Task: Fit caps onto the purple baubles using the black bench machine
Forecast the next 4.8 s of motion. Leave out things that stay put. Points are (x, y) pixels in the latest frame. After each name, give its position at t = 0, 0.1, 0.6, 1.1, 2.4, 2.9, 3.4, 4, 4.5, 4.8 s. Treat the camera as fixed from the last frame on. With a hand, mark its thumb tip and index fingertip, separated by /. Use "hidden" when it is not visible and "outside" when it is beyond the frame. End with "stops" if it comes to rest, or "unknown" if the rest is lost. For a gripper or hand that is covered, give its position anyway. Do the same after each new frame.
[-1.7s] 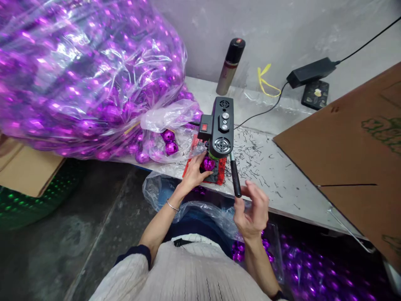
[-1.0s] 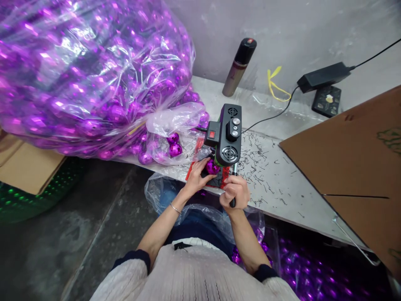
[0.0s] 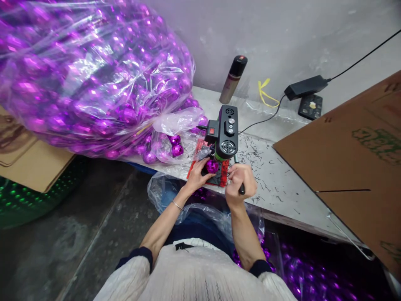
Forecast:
purple bauble: (177, 151) (177, 151) (176, 148) (188, 158) (205, 165) (211, 167) (212, 166) (211, 177) hidden hidden
purple bauble: (175, 140) (175, 140) (175, 140) (175, 140) (175, 140) (175, 140) (175, 140) (175, 140) (178, 140) (185, 146)
black machine lever: (240, 181) (243, 178) (235, 182) (234, 182) (237, 183) (236, 184) (231, 185) (239, 180) stops
left hand: (214, 175)/(210, 159) (213, 181)/(210, 165) (184, 147)/(178, 146) (187, 157)/(185, 145) (209, 171)/(202, 159) (216, 173)/(210, 158) (216, 174)/(210, 159) (215, 188)/(209, 170) (182, 142)/(178, 138) (180, 145)/(181, 141)
right hand: (235, 173)/(226, 179) (237, 170)/(228, 177) (231, 176)/(223, 182) (230, 175)/(223, 181) (231, 174)/(225, 181) (231, 176)/(225, 180) (227, 181)/(220, 183) (233, 173)/(226, 179) stops

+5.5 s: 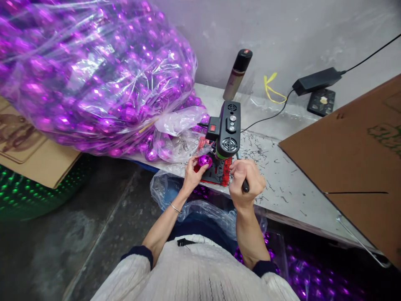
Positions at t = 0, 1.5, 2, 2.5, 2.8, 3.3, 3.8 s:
purple bauble: (204, 161) (213, 164) (212, 167) hidden hidden hidden hidden
purple bauble: hidden hidden hidden hidden (176, 136) (201, 161) (212, 164)
black machine lever: (243, 178) (233, 183) (241, 177) (236, 180) (237, 181) (242, 177) (240, 180)
left hand: (208, 164)/(201, 156) (218, 172)/(212, 157) (218, 177)/(212, 160) (173, 133)/(173, 127) (182, 137)/(177, 131) (205, 163)/(198, 155) (217, 170)/(211, 157)
right hand: (238, 167)/(229, 174) (229, 181)/(222, 181) (237, 171)/(228, 179) (232, 173)/(225, 181) (232, 173)/(225, 180) (237, 168)/(229, 175) (235, 171)/(227, 178)

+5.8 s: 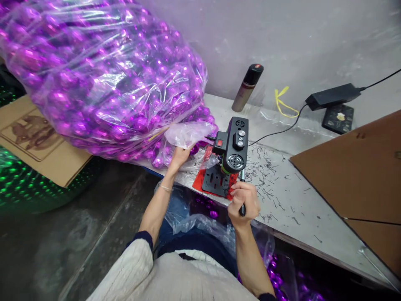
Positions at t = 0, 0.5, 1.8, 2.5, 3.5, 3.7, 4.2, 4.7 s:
purple bauble: (192, 150) (205, 167) (220, 175) (219, 175) hidden hidden hidden hidden
purple bauble: hidden hidden hidden hidden (207, 145) (203, 146) (212, 171) (219, 174)
black machine lever: (242, 199) (243, 199) (245, 198) (238, 198) (243, 198) (245, 198) (251, 195) (248, 197)
left hand: (193, 143)/(192, 144) (206, 166)/(204, 162) (224, 184)/(218, 167) (223, 183)/(218, 168) (209, 143)/(206, 145) (205, 144)/(204, 143) (216, 176)/(210, 164) (222, 184)/(217, 166)
right hand: (238, 191)/(230, 196) (238, 191)/(231, 195) (239, 191)/(231, 193) (234, 196)/(227, 195) (239, 190)/(231, 196) (240, 189)/(232, 196) (245, 183)/(237, 191) (243, 188)/(234, 192)

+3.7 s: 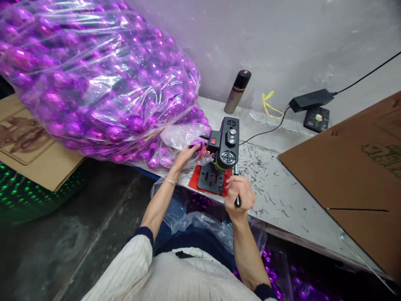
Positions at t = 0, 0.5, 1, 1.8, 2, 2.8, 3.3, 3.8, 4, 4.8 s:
purple bauble: (197, 146) (207, 170) (214, 173) (214, 175) (214, 175) hidden hidden hidden hidden hidden
purple bauble: hidden hidden hidden hidden hidden hidden (197, 155) (198, 173) (195, 171) (203, 182)
black machine lever: (237, 192) (242, 189) (240, 190) (226, 193) (235, 194) (235, 193) (237, 192) (240, 191) (239, 191) (240, 188)
left hand: (200, 144)/(199, 144) (211, 175)/(205, 164) (217, 182)/(212, 166) (215, 181)/(212, 166) (215, 182)/(212, 167) (209, 148)/(209, 148) (197, 155)/(198, 150) (193, 168)/(199, 167) (189, 166)/(199, 167) (210, 194)/(203, 175)
right hand: (233, 183)/(226, 190) (237, 178)/(230, 186) (235, 182)/(227, 187) (225, 191)/(219, 191) (232, 186)/(224, 190) (230, 186)/(223, 191) (232, 184)/(225, 190) (235, 182)/(227, 188) (234, 182)/(227, 188) (222, 187)/(240, 173)

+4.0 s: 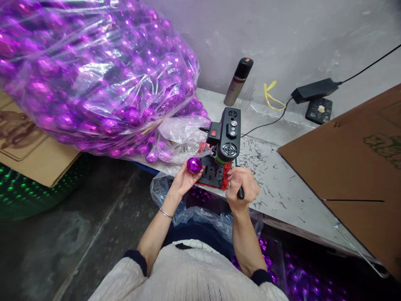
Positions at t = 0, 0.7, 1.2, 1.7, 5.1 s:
purple bauble: (194, 166) (202, 176) hidden hidden hidden
left hand: (188, 160)/(198, 161) (210, 187)/(202, 169) (195, 173)/(192, 167) (189, 167)/(182, 151) unknown
right hand: (235, 175)/(227, 182) (221, 180)/(240, 166) (279, 254)/(273, 247) (275, 247)/(272, 247) unknown

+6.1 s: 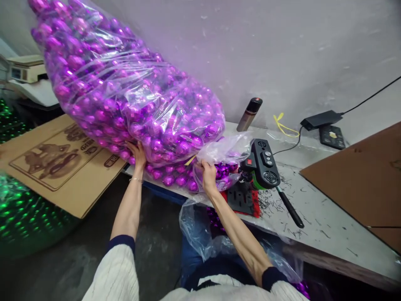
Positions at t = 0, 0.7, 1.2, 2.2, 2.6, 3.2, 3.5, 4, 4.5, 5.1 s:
purple bauble: hidden hidden hidden hidden (211, 176) (222, 197) (228, 191) (234, 190) (239, 191) (239, 192)
black machine lever: (291, 209) (291, 209) (291, 209) (291, 209) (291, 209) (291, 209) (291, 209) (291, 209) (291, 209) (277, 213)
large clear bag of purple baubles: (135, 100) (150, 113) (152, 110) (159, 120) stops
left hand: (136, 144)/(126, 141) (201, 180)/(203, 174) (219, 168)/(217, 160) (213, 173)/(216, 166) (214, 181)/(214, 166) (220, 194)/(220, 191) (233, 193)/(221, 185) (241, 197)/(230, 185) (246, 200)/(236, 184) (246, 201)/(236, 185)
right hand: (201, 160)/(199, 158) (204, 200)/(204, 184) (199, 196)/(200, 181) (202, 209)/(202, 192) (226, 243)/(220, 229) (241, 243)/(234, 230) (244, 243)/(237, 230) (247, 245)/(239, 233) (280, 229)/(303, 217) (269, 212)/(262, 215)

